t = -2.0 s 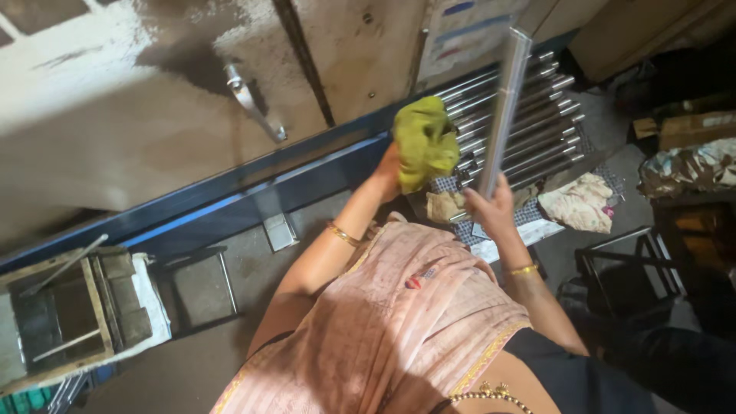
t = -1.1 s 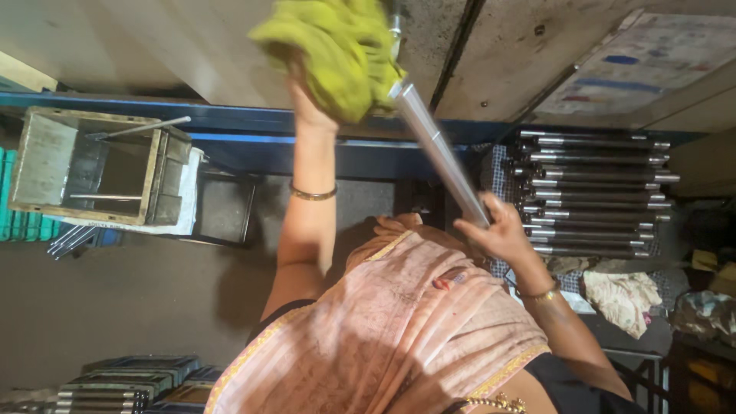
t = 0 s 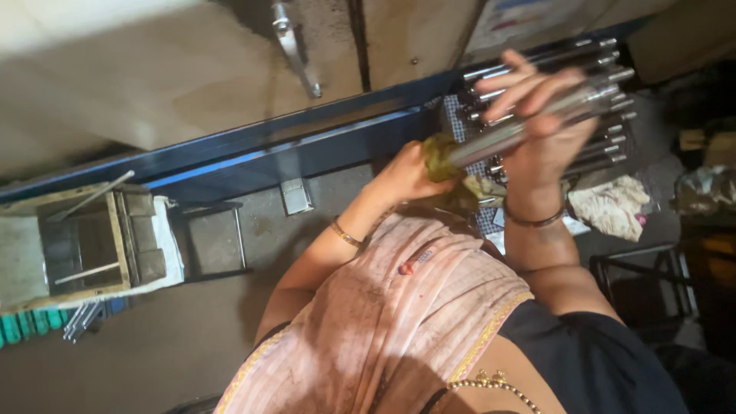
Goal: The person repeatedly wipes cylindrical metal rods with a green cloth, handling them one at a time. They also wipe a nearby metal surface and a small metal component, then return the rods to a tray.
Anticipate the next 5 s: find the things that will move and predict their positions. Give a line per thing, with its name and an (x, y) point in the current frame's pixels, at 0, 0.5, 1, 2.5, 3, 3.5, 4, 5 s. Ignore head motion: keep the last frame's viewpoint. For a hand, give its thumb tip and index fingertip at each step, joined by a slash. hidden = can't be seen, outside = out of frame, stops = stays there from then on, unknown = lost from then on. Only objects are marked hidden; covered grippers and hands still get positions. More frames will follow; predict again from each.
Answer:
green cloth: (443, 161) (430, 120) (470, 180) (468, 173) (490, 170) (649, 147) (677, 82) (699, 41)
shiny steel tube: (512, 132) (558, 137) (476, 149) (459, 157) (482, 146) (639, 104) outside hidden
cleaning rod with brown rag: (485, 187) (485, 187) (485, 187) (575, 210) (584, 209) (639, 195) (626, 193) (629, 182)
left hand: (456, 185)/(456, 161) (429, 139)/(434, 121) (482, 179)/(478, 146) (468, 180)/(465, 153) (493, 175)/(489, 145) (648, 146)/(657, 123) (698, 2)/outside outside
right hand: (542, 127)/(532, 104) (591, 112)/(578, 103) (547, 116)/(547, 115) (652, 157)/(661, 164) (669, 153)/(678, 156) (676, 178)/(686, 168) (624, 196)/(646, 184) (604, 169)/(597, 171)

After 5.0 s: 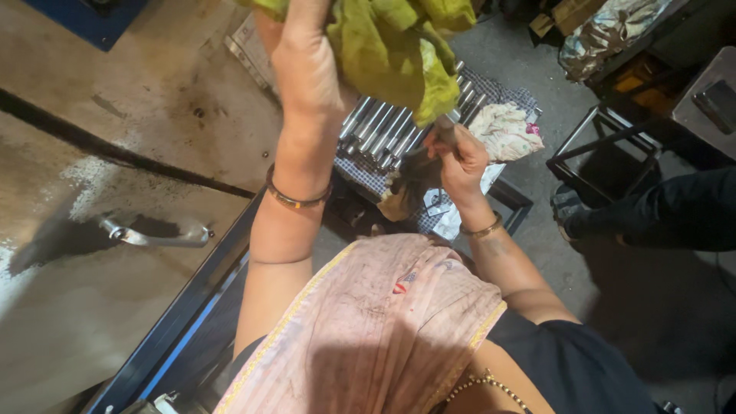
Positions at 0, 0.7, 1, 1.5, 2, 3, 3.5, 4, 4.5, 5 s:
green cloth: (385, 48) (491, 75) (489, 97) (467, 140) (466, 143) (330, 251) (281, 270) (276, 232) (225, 302) (260, 323)
shiny steel tube: hidden (490, 40) (514, 75) (485, 143) (424, 187) (321, 260) (270, 253) (289, 233) (239, 301) (266, 318)
cleaning rod with brown rag: (420, 173) (433, 170) (503, 136) (512, 108) (514, 96) (471, 158) (412, 170) outside stops
left hand: outside (514, 65)/(503, 35) (512, 114)/(509, 95) (490, 158)/(492, 142) (490, 148)/(492, 130) (345, 257)/(343, 254) (290, 260)/(275, 260) (301, 235)/(281, 219) (259, 292)/(243, 284) (281, 309)/(254, 307)
right hand: (438, 141)/(436, 145) (478, 151)/(495, 99) (506, 128)/(529, 59) (464, 150)/(475, 131) (502, 103)/(494, 88) (559, 94)/(541, 106) (509, 84)/(499, 92) (373, 108)/(372, 86) (284, 293)/(260, 282) (274, 335)/(245, 327)

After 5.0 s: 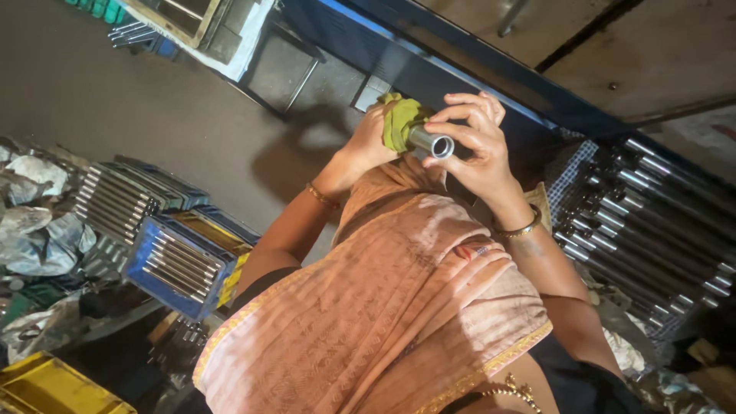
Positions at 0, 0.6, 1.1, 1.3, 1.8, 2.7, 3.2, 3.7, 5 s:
green cloth: (401, 122) (406, 110) (392, 103) (392, 95) (412, 110) (408, 123) (364, 130) (281, 90) (139, 59)
shiny steel tube: (421, 138) (394, 142) (348, 76) (359, 83) (421, 125) (404, 153) (344, 132) (204, 65) outside
left hand: (416, 143)/(420, 114) (427, 134)/(428, 111) (339, 65)/(360, 58) (336, 53)/(359, 43) (387, 90)/(402, 86) (396, 97)/(412, 94) (346, 106)/(360, 103) (254, 70)/(264, 70) (122, 51)/(130, 52)
right hand: (420, 163)/(427, 130) (388, 164)/(394, 126) (465, 134)/(476, 108) (443, 143)/(456, 107) (422, 142)/(450, 110) (431, 135)/(419, 128) (431, 114)/(434, 100) (315, 108)/(313, 99) (156, 4)/(166, 0)

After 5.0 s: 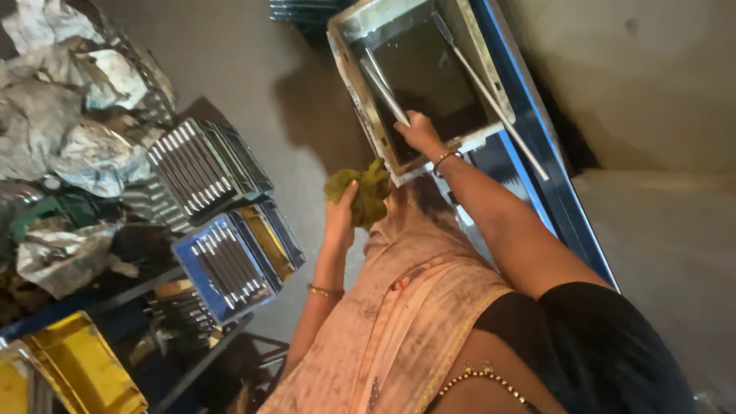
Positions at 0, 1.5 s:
green cloth: (361, 193) (519, 279)
shiny steel tube: (386, 90) (432, 161)
left hand: (354, 183)/(354, 175) (500, 315)/(525, 287)
right hand: (390, 118)/(398, 113) (535, 264)/(511, 252)

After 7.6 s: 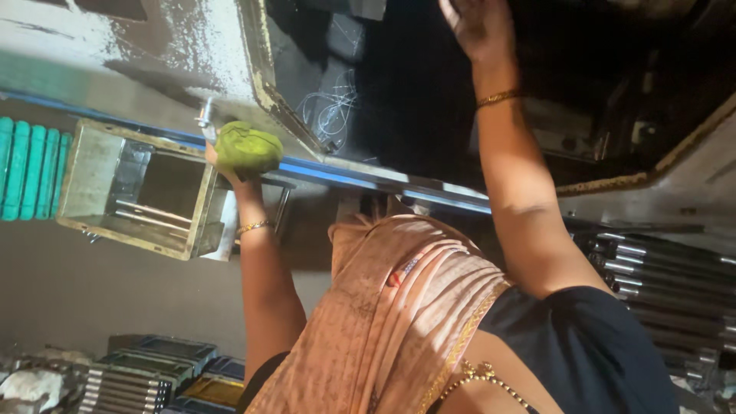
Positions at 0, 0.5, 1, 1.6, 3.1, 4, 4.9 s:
green cloth: (248, 149) (248, 150) (247, 149) (241, 154) (427, 236) (626, 366) (666, 361)
steel tube with polished ends: hidden outside (482, 106) (435, 185) (600, 396) (625, 392) (625, 392)
sliding machine door with handle: (155, 69) (155, 71) (158, 72) (177, 79) (194, 103) stops
left hand: (208, 120)/(225, 116) (215, 120)/(227, 114) (218, 125)/(229, 118) (224, 126)/(226, 117) (441, 233)/(437, 212) (618, 369)/(655, 336) (627, 299)/(622, 298)

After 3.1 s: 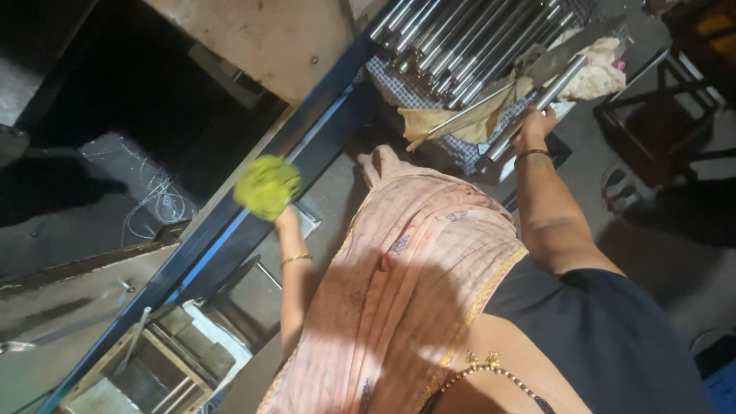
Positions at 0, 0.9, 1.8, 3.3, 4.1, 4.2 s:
green cloth: (268, 187) (478, 79) (503, 35) (389, 113) (229, 154) (205, 136)
steel tube with polished ends: (536, 108) (546, 83) stops
dark steel tube with polished ends: hidden hidden outside (372, 111) (213, 143) (189, 125)
left hand: (268, 174)/(253, 167) (474, 88)/(462, 36) (433, 37)/(432, 40) (318, 183)/(317, 180) (194, 285)/(204, 288) (171, 289)/(173, 293)
right hand: (529, 90)/(545, 83) (477, 49)/(456, 54) (522, 10)/(497, 7) (391, 101)/(370, 90) (215, 144)/(198, 126) (193, 130)/(179, 113)

